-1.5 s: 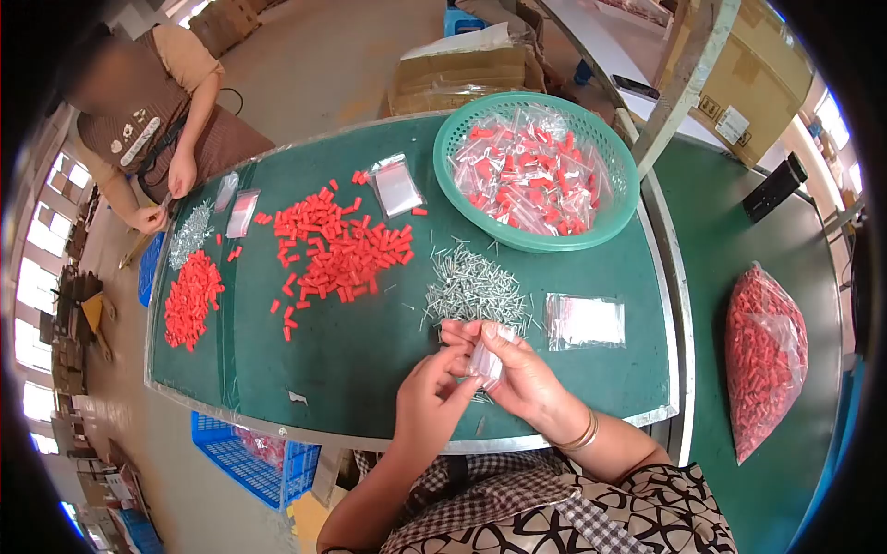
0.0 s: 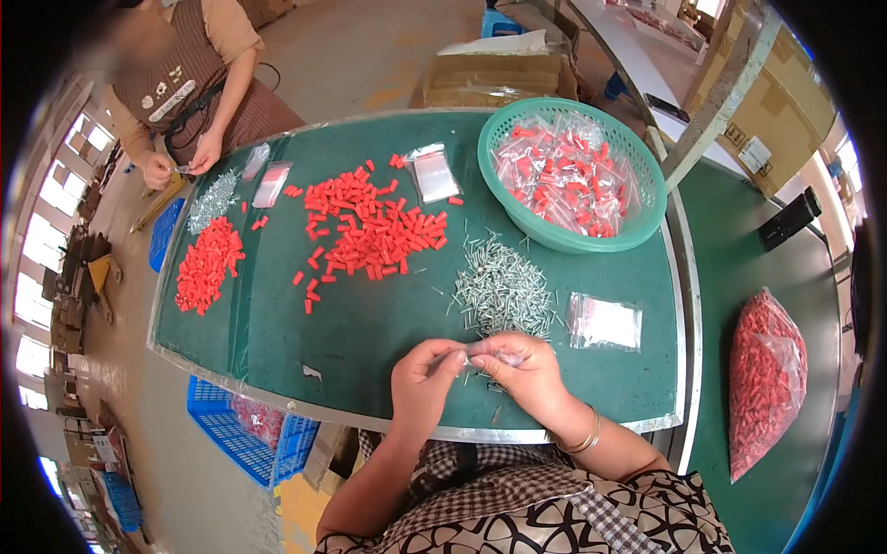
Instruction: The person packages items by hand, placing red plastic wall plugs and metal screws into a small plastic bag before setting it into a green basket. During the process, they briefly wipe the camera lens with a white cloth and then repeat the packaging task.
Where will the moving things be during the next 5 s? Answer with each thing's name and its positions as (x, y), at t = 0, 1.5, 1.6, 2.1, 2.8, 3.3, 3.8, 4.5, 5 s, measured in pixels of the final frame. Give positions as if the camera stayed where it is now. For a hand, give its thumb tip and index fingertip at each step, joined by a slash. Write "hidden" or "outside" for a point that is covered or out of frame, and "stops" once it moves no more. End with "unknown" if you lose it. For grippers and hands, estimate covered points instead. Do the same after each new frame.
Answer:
bundle of small clear plastic bags: (509, 359) (506, 365) (504, 368) (502, 370) (502, 372) (500, 377) (479, 390) (489, 385) (492, 380)
small clear zip bag: (471, 357) (466, 354) (464, 355) (471, 348) (477, 350) (473, 348) (458, 382) (463, 381) (467, 374)
left hand: (459, 355)/(461, 346) (465, 366)/(457, 359) (463, 366)/(457, 361) (463, 365)/(459, 358) (465, 362)/(464, 357) (458, 359)/(454, 333) (448, 377)/(432, 319) (390, 272)/(389, 255) (394, 274)/(400, 258)
right hand: (475, 359)/(473, 351) (476, 365)/(479, 362) (478, 369)/(480, 366) (473, 370)/(480, 369) (476, 371)/(488, 368) (477, 376)/(487, 370) (463, 403)/(446, 359) (456, 410)/(454, 363) (460, 405)/(459, 359)

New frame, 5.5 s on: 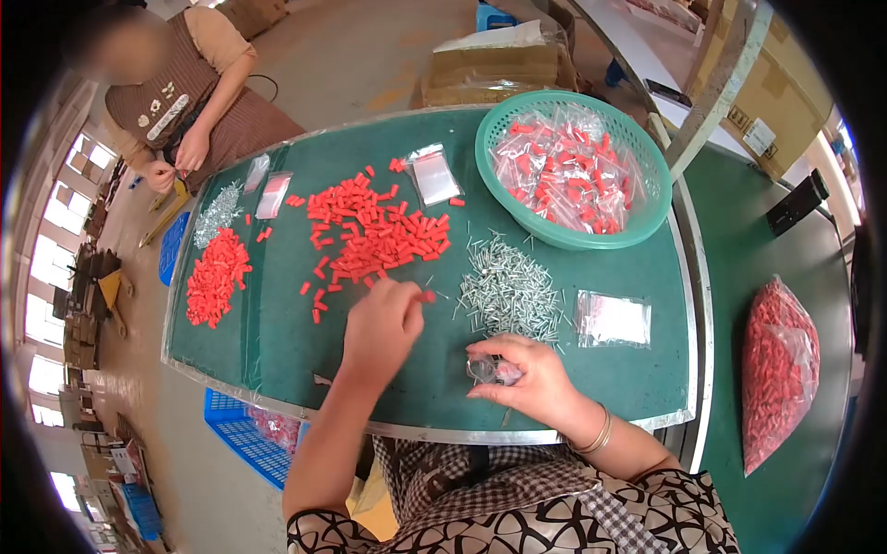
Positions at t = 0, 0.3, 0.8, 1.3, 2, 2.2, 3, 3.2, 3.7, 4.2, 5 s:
bundle of small clear plastic bags: (507, 373) (506, 371) (505, 377) (506, 377) (507, 381) (504, 387) (515, 373) (515, 370) (521, 367) stops
few red plastic wall plugs: (427, 296) (481, 367) (480, 374) (482, 373) (482, 377) (480, 382) (489, 371) (489, 369) (485, 375) stops
few metal screws: hidden hidden hidden hidden hidden (458, 309) (482, 360) (483, 365) hidden hidden hidden
left hand: (415, 307)/(416, 296) (456, 366)/(463, 354) (431, 317)/(427, 299) (428, 280)/(434, 268) (442, 303)/(439, 303) (452, 314)/(448, 309) (470, 366)/(473, 350) (465, 374)/(468, 354) (462, 376)/(464, 366) (468, 372)/(468, 362) (468, 371)/(464, 369)
right hand: (473, 395)/(476, 352) (470, 396)/(473, 354) (471, 400)/(470, 359) (471, 400)/(472, 359) (473, 403)/(472, 363) (471, 408)/(469, 368) (477, 397)/(479, 354) (477, 392)/(479, 349) (483, 379)/(481, 353) (486, 373)/(485, 368) (491, 370)/(493, 364)

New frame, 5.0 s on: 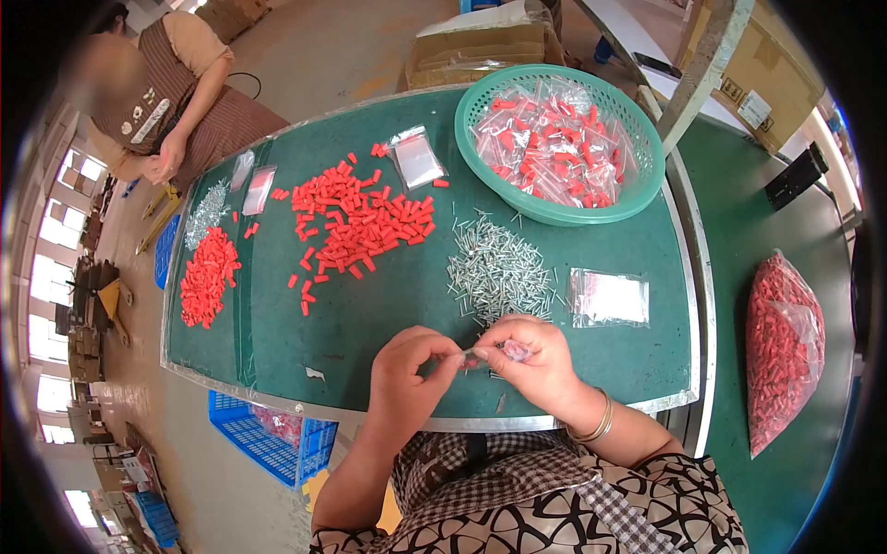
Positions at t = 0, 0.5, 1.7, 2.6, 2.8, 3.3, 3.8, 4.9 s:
bundle of small clear plastic bags: (516, 349) (533, 315) (499, 339) (518, 324) (532, 320) (558, 301) (520, 340) (511, 342)
small clear zip bag: (471, 360) (485, 259) hidden hidden hidden hidden hidden hidden
small clear zip bag: hidden hidden hidden (502, 334) (508, 334) (505, 350) (443, 337) (468, 349)
few red plastic wall plugs: (471, 364) (487, 267) hidden hidden hidden hidden hidden hidden
left hand: (455, 358)/(450, 356) (451, 246)/(449, 242) (468, 328)/(475, 328) (494, 344)/(490, 341) (502, 345)/(497, 342) (481, 340)/(479, 332) (413, 330)/(409, 320) (447, 353)/(451, 348)
right hand: (479, 356)/(481, 349) (505, 310)/(494, 309) (501, 316)/(482, 299) (510, 306)/(501, 276) (514, 302)/(505, 283) (551, 282)/(537, 271) (473, 351)/(476, 317) (470, 347)/(477, 352)

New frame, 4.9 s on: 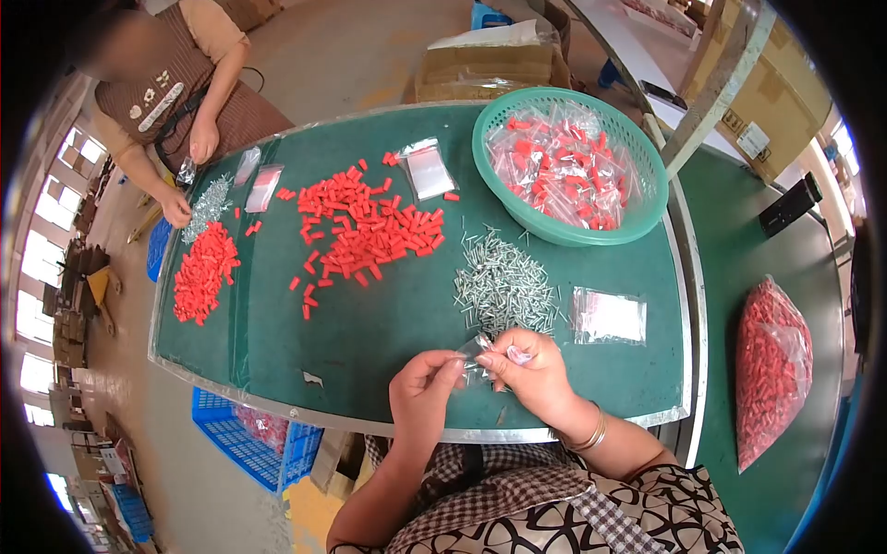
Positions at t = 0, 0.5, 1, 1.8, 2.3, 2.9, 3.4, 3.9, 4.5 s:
bundle of small clear plastic bags: (518, 355) (514, 359) (504, 365) (507, 360) (498, 377) (495, 378) (493, 384) stops
small clear zip bag: (475, 360) (467, 366) (461, 368) (460, 365) (467, 343) (463, 350) (476, 344) (466, 380) (462, 377)
left hand: (454, 363)/(458, 359) (446, 364)/(450, 360) (445, 362)/(448, 357) (447, 361)/(445, 355) (463, 373)/(458, 364) (457, 364)/(451, 363) (449, 353)/(447, 333) (450, 373)/(439, 324) (311, 303)/(298, 289)
right hand: (479, 359)/(485, 363) (474, 355)/(475, 370) (468, 368)/(465, 372) (469, 371)/(468, 372) (473, 375)/(476, 369) (471, 373)/(481, 369) (471, 374)/(481, 374) (464, 399)/(449, 354) (456, 401)/(452, 359)

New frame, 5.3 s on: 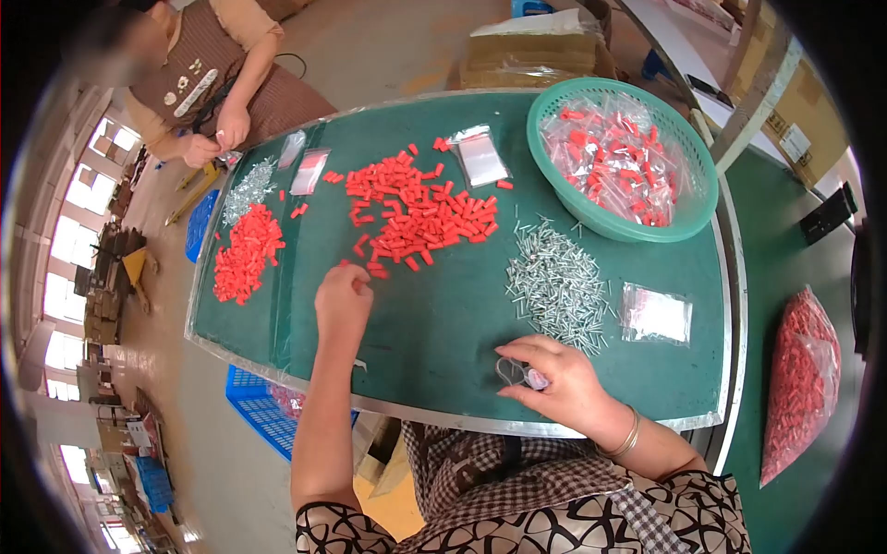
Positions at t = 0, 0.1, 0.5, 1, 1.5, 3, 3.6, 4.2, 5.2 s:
bundle of small clear plastic bags: (536, 378) (538, 375) (538, 373) (546, 378) (550, 379) (556, 365) (557, 361) (565, 354) (578, 348)
small clear zip bag: (511, 371) (512, 369) (516, 368) (517, 372) (521, 372) (528, 357) (531, 351) (524, 362) (526, 360)
few red plastic wall plugs: (356, 284) (370, 301) (516, 370) (521, 373) (525, 376) (534, 360) (534, 355) (522, 370) (527, 367)
few metal screws: hidden hidden hidden hidden (526, 273) (493, 289) (526, 349) hidden hidden
left hand: (361, 288)/(361, 277) (390, 299)/(388, 290) (500, 372)/(501, 369) (486, 326)/(489, 307) (519, 281)/(521, 268) (487, 294)/(487, 289) (498, 352)/(503, 334) (506, 360)/(507, 350) (504, 358)/(502, 354)
right hand: (504, 392)/(504, 352) (506, 390)/(505, 349) (506, 392)/(505, 349) (510, 396)/(508, 353) (515, 397)/(511, 352) (521, 380)/(523, 340) (523, 371)/(527, 333) (530, 359)/(526, 355) (540, 353)/(537, 353)

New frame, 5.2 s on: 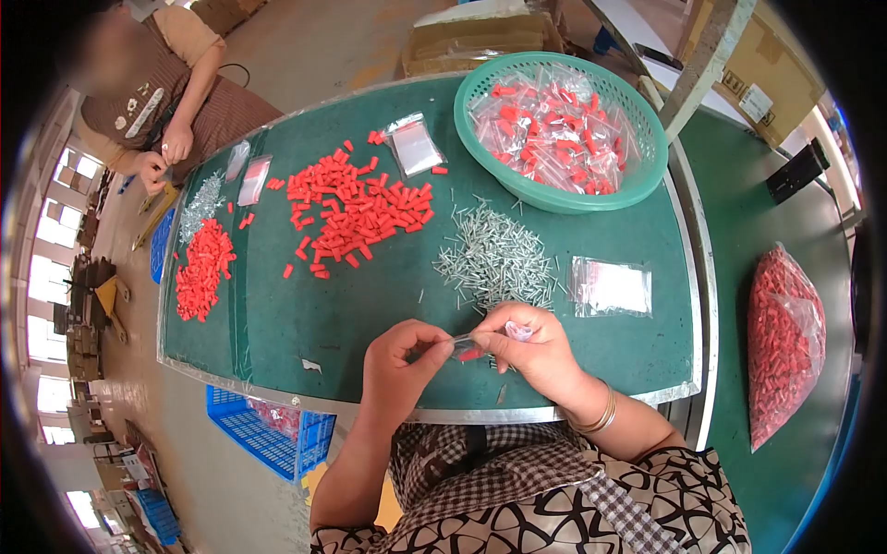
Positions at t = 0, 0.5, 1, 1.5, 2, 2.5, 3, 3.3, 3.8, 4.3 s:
bundle of small clear plastic bags: (520, 330) (518, 329) (517, 327) (620, 254) (482, 327) (455, 351) (458, 341) (467, 329) (461, 336) (465, 342)
small clear zip bag: (467, 348) (466, 343) (471, 343) (540, 255) hidden hidden hidden hidden hidden hidden
small clear zip bag: hidden hidden hidden hidden hidden hidden (442, 336) (416, 326) (398, 335) (428, 353)
few red plastic wall plugs: (470, 355) (468, 349) (497, 318) (534, 275) hidden hidden hidden hidden hidden hidden
left hand: (445, 347)/(443, 344) (450, 343)/(448, 339) (456, 340)/(454, 339) (439, 337)/(442, 330) (437, 364)/(438, 354) (430, 341)/(431, 338) (427, 341)/(423, 343) (392, 338)/(396, 338) (371, 345)/(375, 343) (413, 352)/(417, 344)
right hand: (480, 339)/(477, 340) (476, 337)/(474, 334) (478, 335)/(473, 334) (566, 239)/(560, 234) (481, 280)/(448, 274) (444, 329)/(423, 306) (445, 330)/(430, 292) (461, 311)/(449, 270) (423, 349)/(420, 321) (428, 352)/(431, 350)

